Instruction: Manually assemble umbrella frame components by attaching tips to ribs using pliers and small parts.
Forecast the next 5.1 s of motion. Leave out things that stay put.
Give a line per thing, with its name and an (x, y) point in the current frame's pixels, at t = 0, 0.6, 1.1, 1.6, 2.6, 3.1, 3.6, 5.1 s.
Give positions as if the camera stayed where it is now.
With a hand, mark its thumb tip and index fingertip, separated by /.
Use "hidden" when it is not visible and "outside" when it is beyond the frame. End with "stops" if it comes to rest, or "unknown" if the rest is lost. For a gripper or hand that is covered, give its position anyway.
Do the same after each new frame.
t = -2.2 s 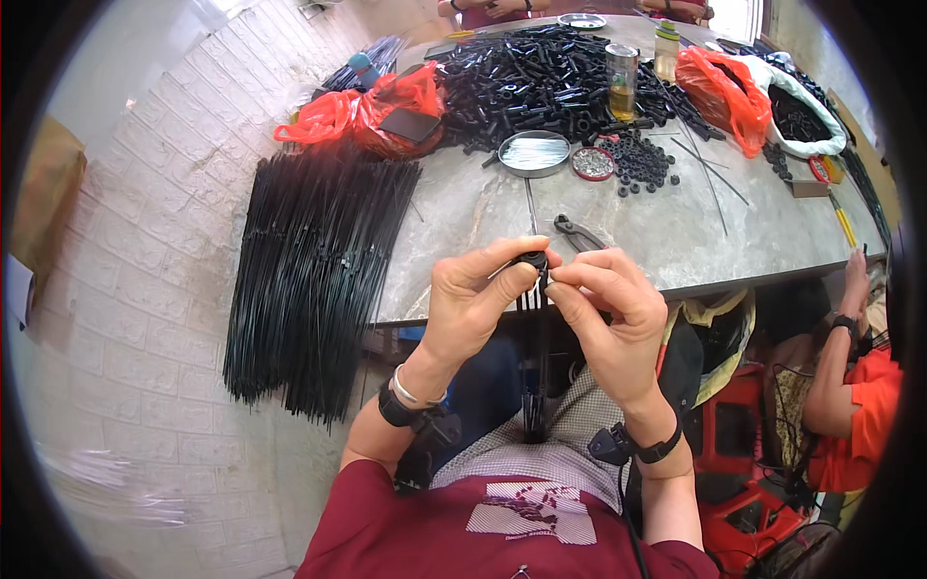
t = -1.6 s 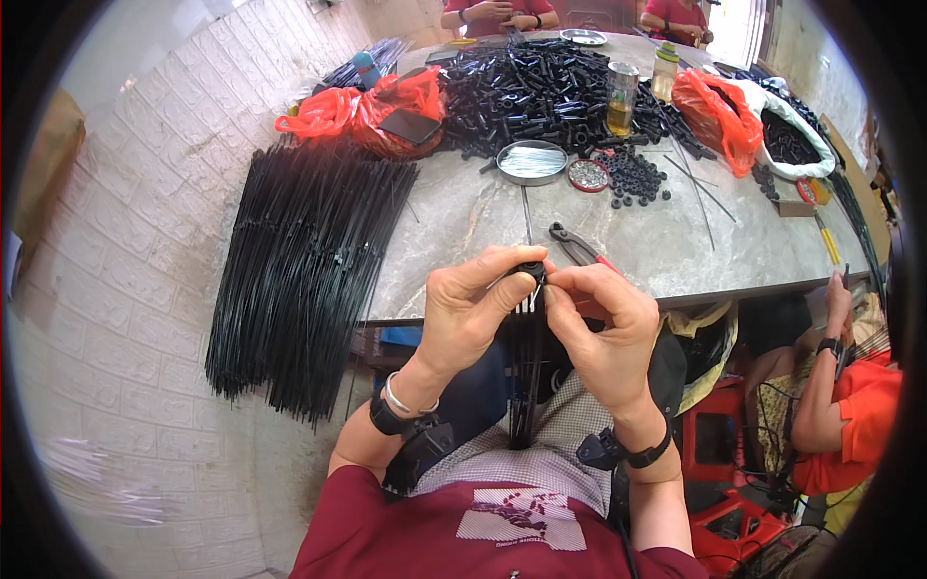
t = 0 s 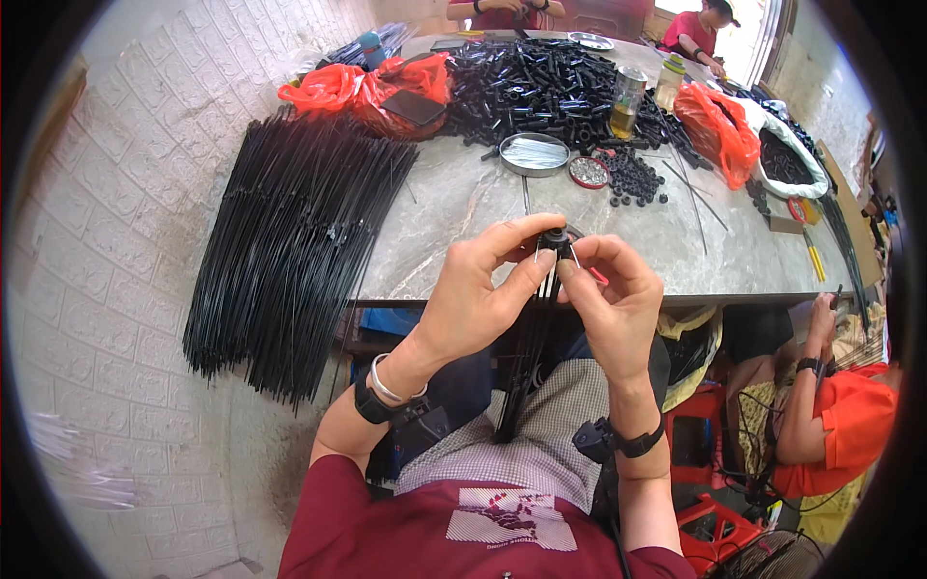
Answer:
black umbrella rib assembly with wired hub: (532, 330) (527, 327) (523, 333) (525, 330) (536, 311) (536, 317) stops
left hand: (542, 261)/(556, 217) (547, 253)/(555, 215) (538, 253)/(549, 218) (533, 256)/(540, 220) (529, 244)/(542, 221) (535, 248)/(548, 226) (537, 247)/(545, 219) (550, 263)/(561, 216)
right hand: (565, 267)/(570, 245) (565, 257)/(569, 217) (561, 249)/(560, 228) (549, 252)/(555, 228) (550, 265)/(557, 246) (552, 273)/(561, 253) (544, 270)/(554, 256) (542, 285)/(539, 257)

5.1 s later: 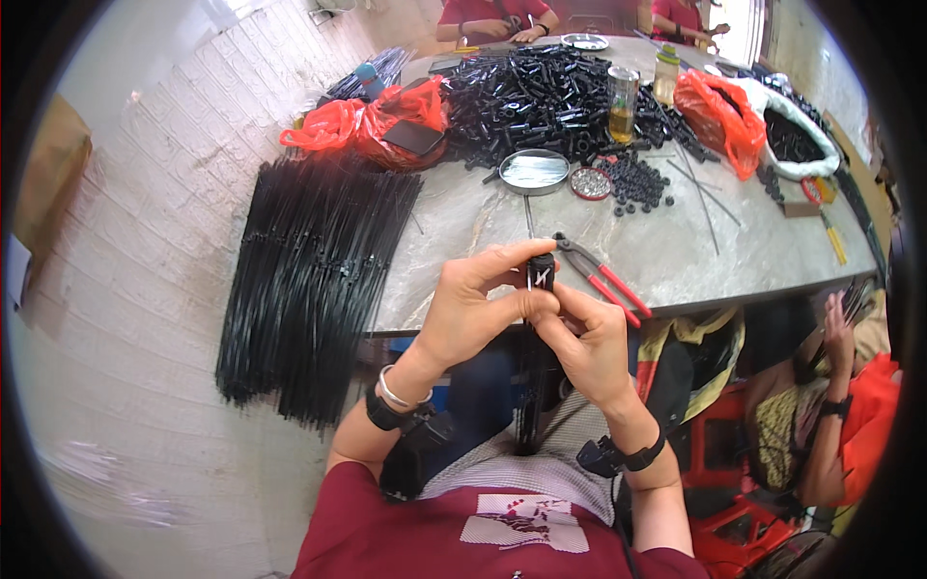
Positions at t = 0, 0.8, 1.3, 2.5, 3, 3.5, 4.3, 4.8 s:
black umbrella rib assembly with wired hub: (532, 347) (549, 356) (498, 372) (504, 309) (505, 332) (484, 314) (476, 306) (489, 329)
red-handled pliers: (598, 274) (598, 274) (598, 274) (598, 274) (598, 274) (583, 271) (551, 320) (542, 370)
left hand: (540, 291)/(548, 242) (577, 297)/(593, 267) (518, 300)/(533, 269) (485, 301)/(523, 253) (499, 342)/(519, 291) (482, 319)/(509, 298) (463, 285)/(499, 286) (473, 301)/(510, 312)
right hand: (535, 312)/(531, 284) (568, 328)/(549, 316) (513, 329)/(507, 315) (527, 341)/(558, 269) (527, 349)/(526, 320) (582, 299)/(598, 265) (581, 344)/(570, 305) (539, 418)/(564, 392)

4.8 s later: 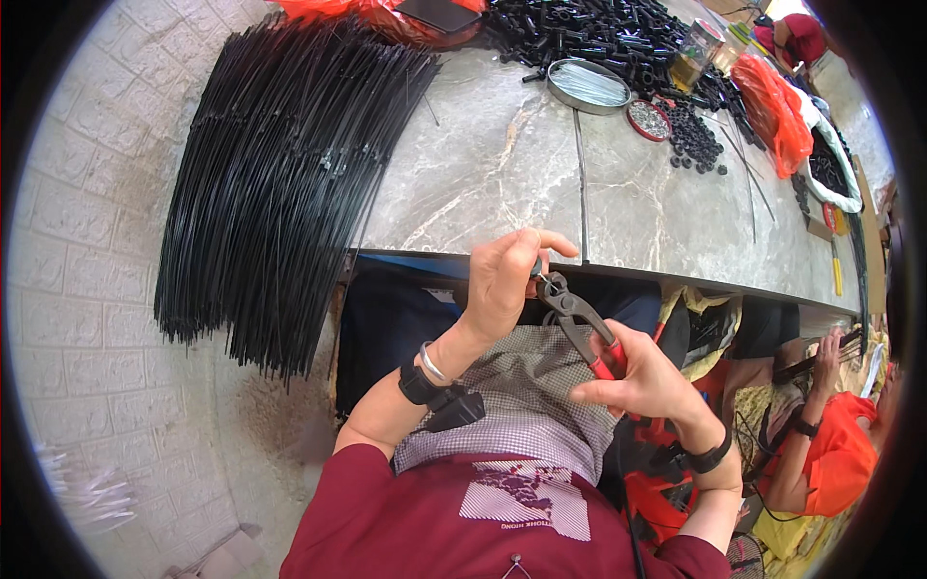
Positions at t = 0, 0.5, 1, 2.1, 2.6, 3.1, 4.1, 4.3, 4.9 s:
black umbrella rib assembly with wired hub: (535, 271) (547, 270) (540, 283) (537, 291) (542, 277) (541, 277) (521, 228) (523, 226) (514, 239)
red-handled pliers: (591, 333) (603, 328) (598, 341) (597, 372) (590, 337) (592, 336) (646, 215) stops
left hand: (524, 231)/(561, 252) (537, 231)/(571, 263) (530, 244)/(570, 272) (535, 245)/(574, 289) (533, 230)/(572, 277) (532, 234)/(570, 278) (500, 234)/(531, 224) (510, 237)/(540, 232) (504, 251)/(530, 243)
right hand: (580, 392)/(601, 358) (596, 370)/(617, 341) (596, 384)/(612, 357) (605, 421)/(586, 399) (596, 379)/(599, 326) (597, 375)/(598, 331) (658, 180)/(659, 161) (649, 126)/(645, 118) (652, 133)/(650, 131)

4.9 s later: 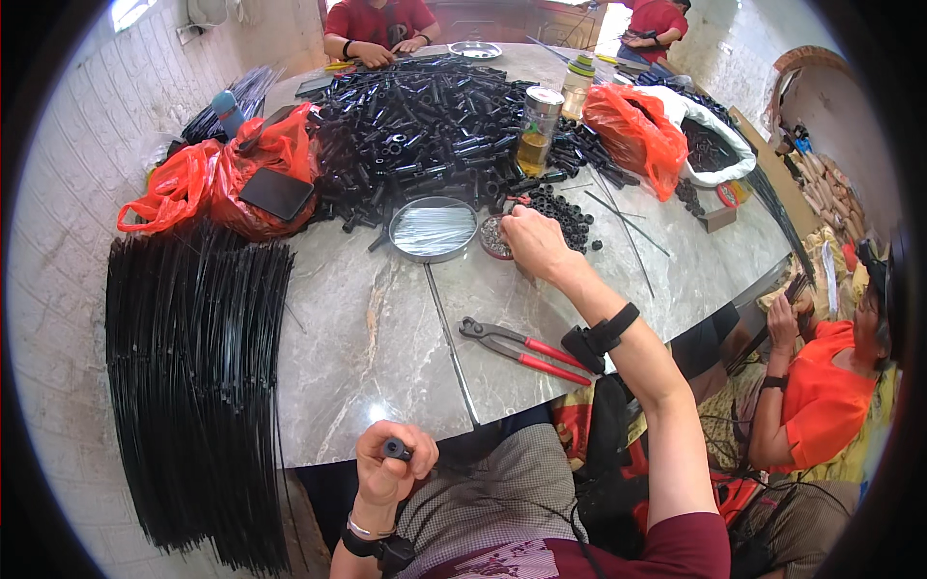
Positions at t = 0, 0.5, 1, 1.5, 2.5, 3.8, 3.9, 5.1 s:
black umbrella rib assembly with wired hub: (395, 450) (393, 458) (390, 465) (384, 473) hidden (405, 465) stops
tiny silver metal cap: hidden hidden (522, 205) (545, 228) (532, 347) (418, 463) stops
left hand: (389, 469)/(413, 443) (387, 477)/(408, 449) (384, 485)/(401, 454) (380, 492)/(396, 458) unknown
right hand: (514, 237)/(511, 235) (514, 228)/(512, 226) (522, 206)/(520, 207) (561, 220)/(548, 220) (547, 345)/(537, 341) (429, 464)/(429, 443) (430, 464)/(429, 443) (435, 463)/(436, 444)

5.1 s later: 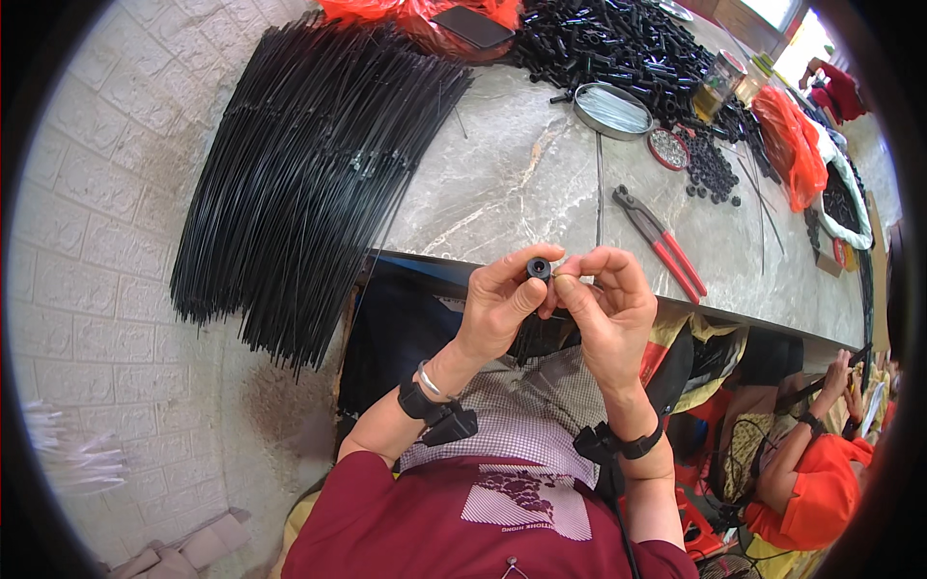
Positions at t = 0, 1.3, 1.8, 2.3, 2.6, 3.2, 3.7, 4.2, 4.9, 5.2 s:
black umbrella rib assembly with wired hub: (539, 275) (469, 236) (488, 261) (502, 288) (508, 299) (512, 292) (517, 257) (278, 352) (376, 383) hidden
red-handled pliers: (659, 242) (655, 231) (606, 306) (571, 359) (576, 365) (582, 366) (598, 305) (654, 214) (667, 205) (669, 201)
left hand: (540, 285)/(555, 248) (440, 233)/(487, 211) (465, 218)/(524, 249) (492, 246)/(537, 281) (501, 260)/(540, 295) (498, 256)/(538, 287) (516, 252)/(548, 243) (132, 371)/(160, 268) (384, 390)/(378, 368) (372, 344)/(354, 330)
right hand: (565, 281)/(576, 261) (647, 249)/(675, 210) (620, 350)/(605, 332) (599, 380)/(569, 373) (594, 387)/(573, 392) (602, 387)/(577, 383) (611, 348)/(605, 329) (663, 235)/(671, 215) (676, 226)/(684, 204) (681, 227)/(687, 206)

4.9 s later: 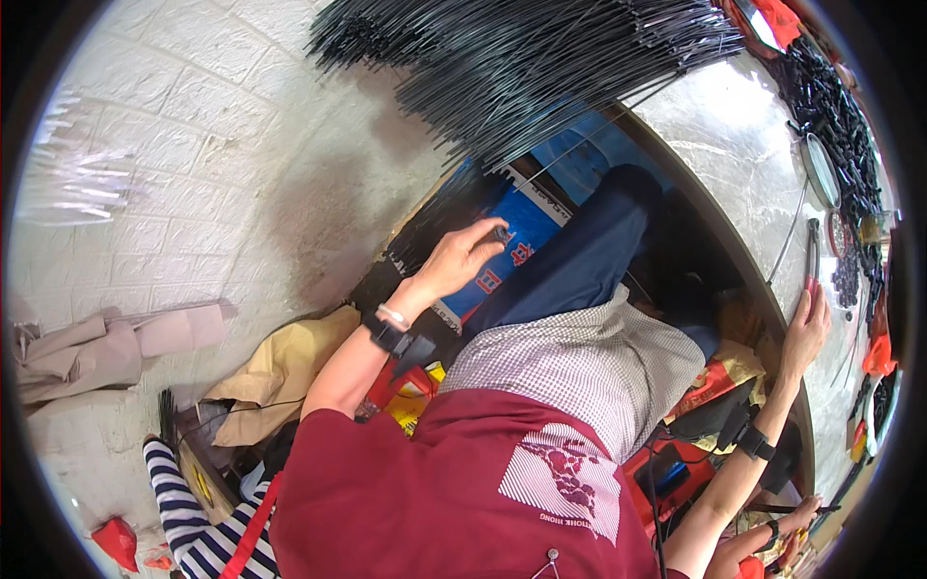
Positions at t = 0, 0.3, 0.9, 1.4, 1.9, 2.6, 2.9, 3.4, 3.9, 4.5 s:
small bunch of black umbrella ribs: hidden hidden hidden hidden hidden (694, 98) (679, 132) (681, 150) (686, 164) (709, 181)
left hand: (499, 249)/(507, 223) (487, 201)/(474, 177) (428, 315)/(422, 309) (420, 285)/(416, 277) (594, 270)/(600, 252) (619, 166)/(634, 131) (643, 180)/(629, 151) (640, 201)/(631, 209) (651, 223)/(642, 222) (642, 209)/(635, 210)
right hand: (808, 294)/(820, 284) (812, 298)/(822, 287) (810, 304)/(821, 293) (801, 303)/(815, 291) (799, 301)/(813, 287) (797, 295)/(811, 283) (802, 294)/(810, 280) (650, 186)/(638, 189) (664, 199)/(656, 201) (696, 216)/(680, 214)

